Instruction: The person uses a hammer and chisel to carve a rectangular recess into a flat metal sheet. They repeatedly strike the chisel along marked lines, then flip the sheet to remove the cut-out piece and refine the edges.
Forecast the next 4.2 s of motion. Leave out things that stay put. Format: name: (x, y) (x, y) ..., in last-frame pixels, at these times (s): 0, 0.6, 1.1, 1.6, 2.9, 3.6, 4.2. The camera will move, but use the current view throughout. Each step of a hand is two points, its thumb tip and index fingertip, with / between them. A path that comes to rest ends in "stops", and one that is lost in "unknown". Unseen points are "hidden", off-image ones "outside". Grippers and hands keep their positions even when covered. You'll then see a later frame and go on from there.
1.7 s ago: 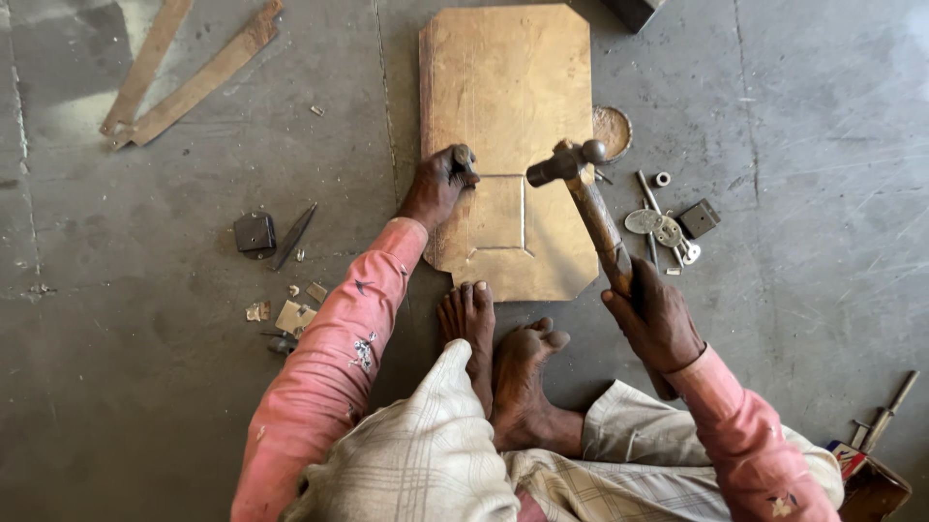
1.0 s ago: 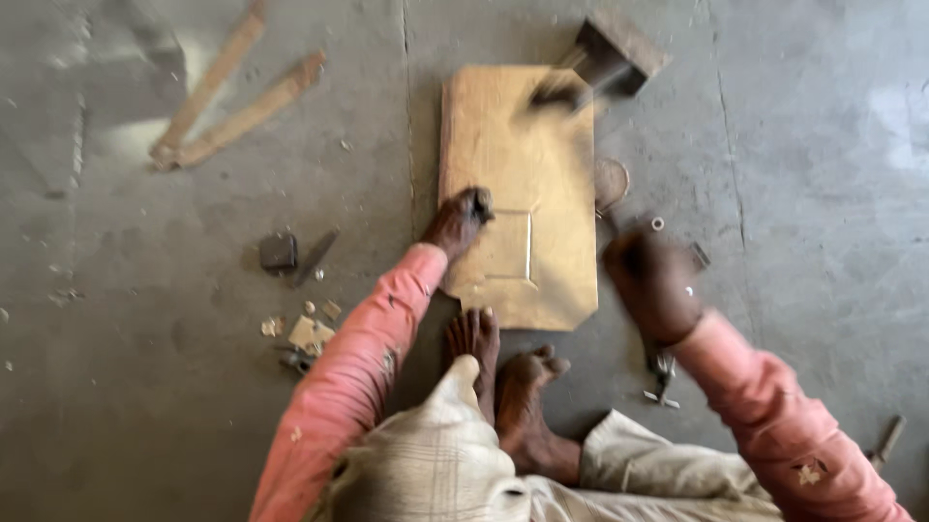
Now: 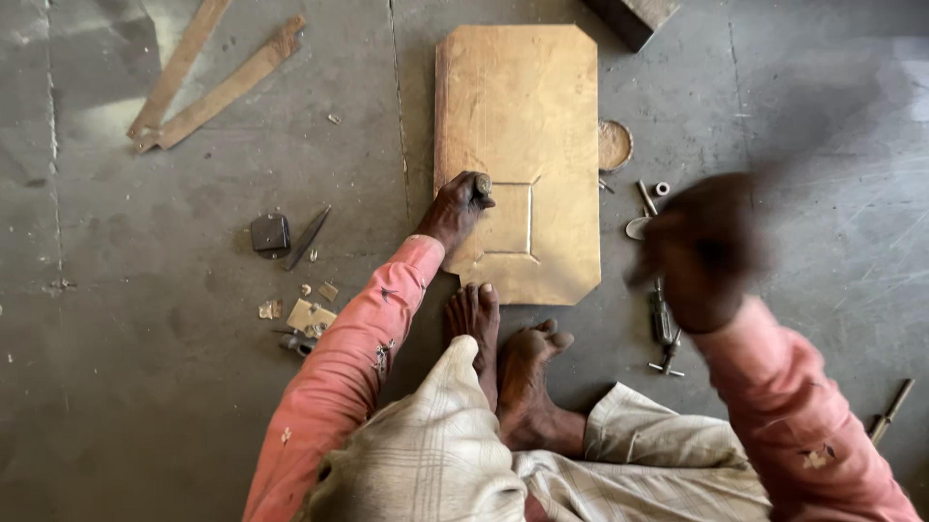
ball-peen hammer with wooden handle: (762, 160) (793, 223) (556, 230) (557, 235) (552, 255) (787, 307) (557, 255)
short flat steel chisel: (482, 186) (487, 185) (495, 188) (487, 190) (481, 214) (488, 217) (489, 216)
left hand: (487, 195)/(487, 183) (488, 199)/(490, 189) (492, 197)/(494, 184) (491, 202)/(491, 189) (490, 224)/(488, 205) stops
right hand: (658, 243)/(666, 241) (636, 265)/(618, 267) (589, 266)/(600, 264) (590, 276)/(600, 260) (589, 291)/(599, 282) (609, 283)/(609, 281) (588, 287)/(596, 274)

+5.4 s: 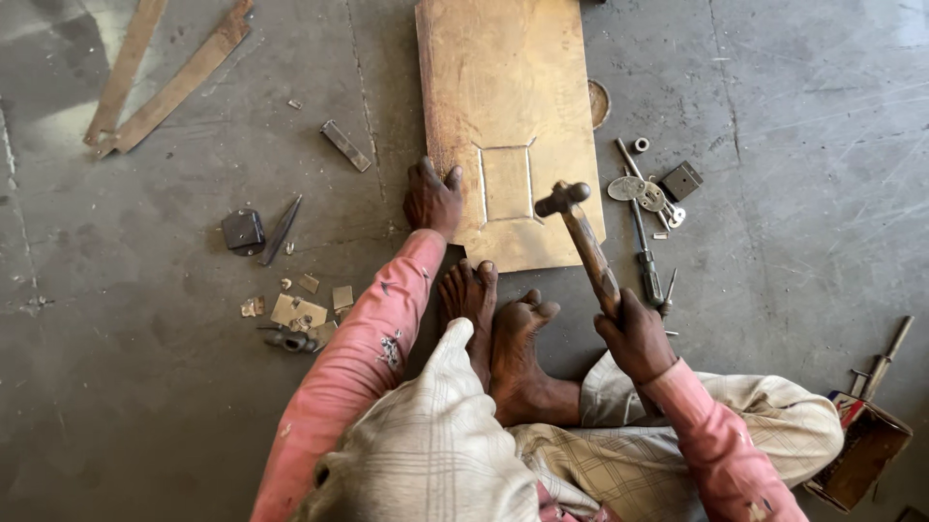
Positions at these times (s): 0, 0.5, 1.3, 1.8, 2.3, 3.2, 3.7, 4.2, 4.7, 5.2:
large metal sheet with clipped corners: (508, 123) (517, 129) (513, 127) (518, 123) (728, 153) (542, 255) (524, 234) (523, 253) (523, 257) (519, 273)
ball-peen hammer with wooden handle: (598, 268) (633, 221) (600, 186) (607, 301) (682, 378) stops
small rectangular metal cut-out: (507, 183) (507, 183) (507, 183) (507, 183) (510, 173) (518, 149) (501, 142) (490, 153) (497, 155) (528, 185)
left hand: (459, 169)/(423, 160) (457, 179)/(432, 150) (454, 144)/(436, 141) (459, 144)/(441, 143) (524, 175)/(510, 155) (441, 171)/(466, 181) (429, 157)/(449, 131) (464, 157)/(434, 119) (472, 166)/(433, 122) (457, 173)/(432, 133)
right hand: (599, 318)/(616, 313) (597, 269)/(619, 251) (582, 245)/(599, 233) (586, 342)/(590, 339) (698, 339)/(690, 348) (593, 170)/(596, 162) (615, 123)/(611, 116) (493, 162)/(500, 160) (510, 148)/(508, 163) (550, 184)/(544, 171)

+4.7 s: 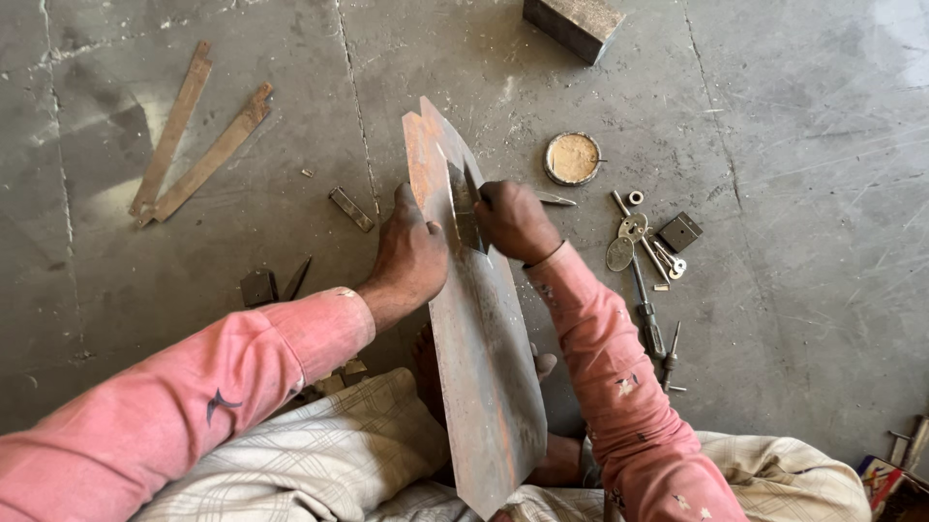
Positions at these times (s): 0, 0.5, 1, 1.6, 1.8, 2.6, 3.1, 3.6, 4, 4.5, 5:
large metal sheet with clipped corners: (479, 307) (479, 320) (474, 311) (461, 266) (448, 174) (381, 260) (401, 280) (442, 280) (427, 283) (436, 291) (431, 301)
ball-peen hammer with wooden handle: (616, 431) (616, 431) (616, 431) (616, 431) (616, 431) (616, 431) (616, 431) (569, 357) (421, 216) (418, 220) (405, 224)
small rectangular metal cut-out: (469, 207) (510, 228) (509, 223) (592, 211) (551, 251) hidden hidden hidden hidden hidden hidden
left hand: (435, 223)/(402, 185) (423, 229)/(402, 194) (427, 237)/(407, 204) (415, 243)/(387, 223) (398, 267)/(369, 254) (324, 176)/(300, 186) (338, 206)/(328, 224) (404, 223)/(377, 231) (404, 222)/(376, 233) (410, 224)/(379, 228) (416, 229)/(378, 225)
right hand: (481, 200)/(482, 213) (530, 227)/(525, 215) (518, 228)/(514, 233) (603, 225)/(616, 215) (556, 256)/(555, 248) (539, 349)/(548, 303) (491, 272)/(515, 234) (625, 417)/(646, 372) (539, 279)/(534, 235) (536, 272)/(523, 232) (534, 274)/(520, 233)

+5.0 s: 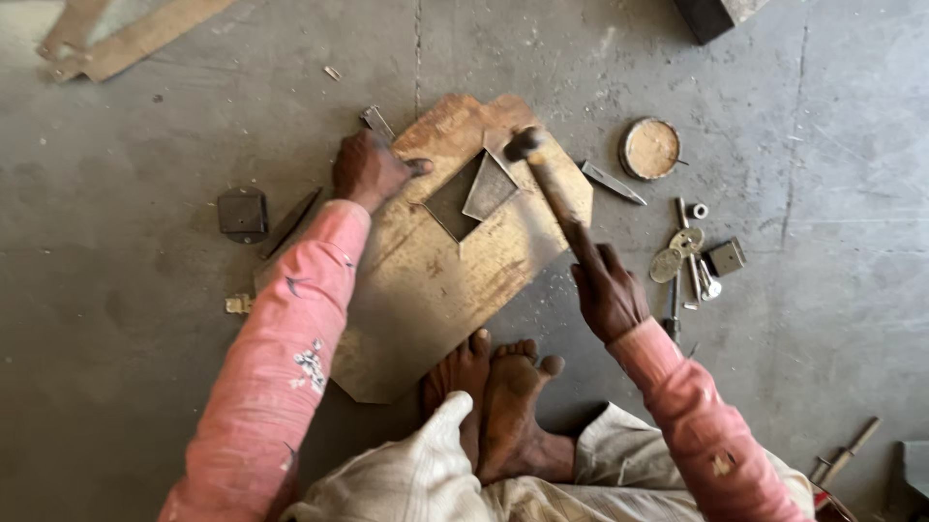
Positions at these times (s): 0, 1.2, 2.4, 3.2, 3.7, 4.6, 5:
large metal sheet with clipped corners: (428, 249) (435, 223) (445, 245) (458, 228) (461, 209) (455, 220) (437, 191)
ball-peen hammer with wooden handle: (570, 229) (568, 175) (548, 224) (538, 228) (532, 224) (545, 241) (553, 234)
left hand: (434, 156)/(376, 131) (448, 158)/(395, 142) (457, 121)/(421, 116) (480, 117)/(447, 117) (473, 121)/(448, 127) (455, 101)/(421, 101) (441, 97)/(403, 96)
right hand: (578, 262)/(588, 216) (570, 231)/(579, 184) (565, 259)/(567, 216) (551, 270)/(550, 225) (551, 272)/(550, 231) (564, 282)/(561, 239) (564, 282)/(566, 242)

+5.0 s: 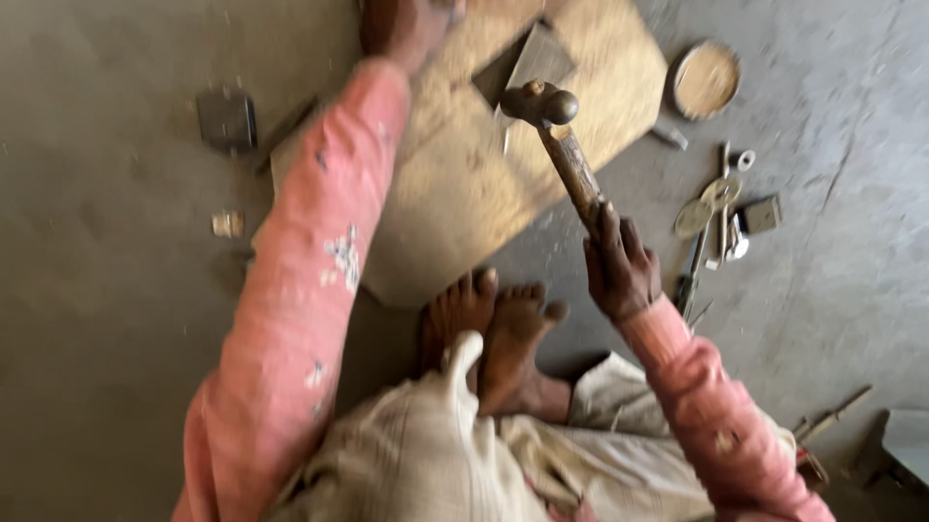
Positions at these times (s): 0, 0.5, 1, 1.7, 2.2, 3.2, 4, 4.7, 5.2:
large metal sheet with clipped corners: (457, 130) (465, 144) (460, 154) (455, 137) (454, 151) (448, 166) (447, 165) outside outside
ball-peen hammer with wooden handle: (584, 191) (577, 210) (563, 189) (583, 171) (591, 168) (605, 154) (622, 301) (583, 382) (607, 390)
left hand: (473, 18)/(429, 13) outside (456, 7)/(410, 11) (438, 24)/(397, 28) (428, 35)/(378, 26) (415, 37)/(364, 39) (381, 7)/(350, 44) (921, 495)/(812, 484) outside
right hand: (589, 245)/(599, 203) (586, 253)/(600, 209) (577, 236)/(582, 188) (591, 235)/(601, 186) (598, 230)/(613, 185) (614, 204)/(632, 152) (613, 325)/(619, 293) (587, 324)/(593, 307) (656, 341)/(650, 318)

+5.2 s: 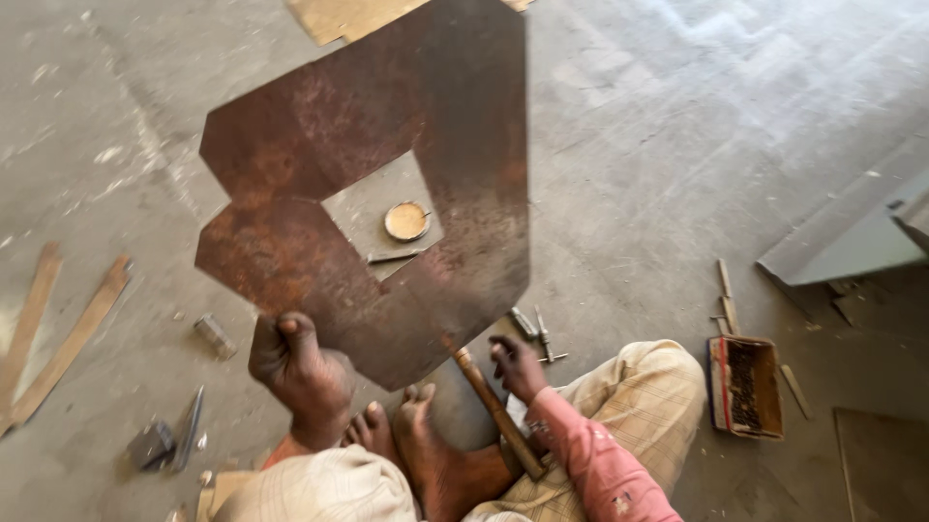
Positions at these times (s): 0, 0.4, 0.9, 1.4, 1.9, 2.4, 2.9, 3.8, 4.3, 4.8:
large metal sheet with clipped corners: (392, 188) (388, 270) (323, 309) (119, 424) (121, 476) (142, 434) (120, 449) (273, 296) (430, 258) (423, 271)
flat rectangular steel anvil block: (348, 317) (348, 317) (348, 317) (348, 317) (348, 317) (272, 357) (223, 346) stops
thick dark iron block: (377, 154) (377, 154) (377, 154) (377, 154) (377, 154) (377, 154) (382, 186) hidden hidden hidden
pointed steel punch: (395, 255) (395, 255) (416, 259) (439, 263) (441, 244) (442, 224) hidden hidden hidden hidden
small round tin of tan paste: (406, 220) (406, 220) (406, 220) (406, 220) (481, 211) (456, 204) (456, 204) (456, 204) hidden hidden
left hand: (288, 313)/(304, 340) (253, 309)/(276, 308) (272, 269)/(279, 268) (417, 429)/(406, 425) (420, 448)/(407, 462) (427, 430)/(413, 439) (417, 421)/(405, 434) (328, 358)/(321, 353) (319, 300)/(297, 311) (312, 306)/(296, 317)
right hand: (496, 345)/(492, 339) (564, 308)/(490, 327) (422, 250)/(402, 255) (394, 283)/(374, 258) (450, 240)/(439, 215) (263, 342)/(261, 295) (397, 209)/(411, 179) (477, 253)/(446, 253) (518, 250)/(514, 237) (519, 253)/(508, 250)

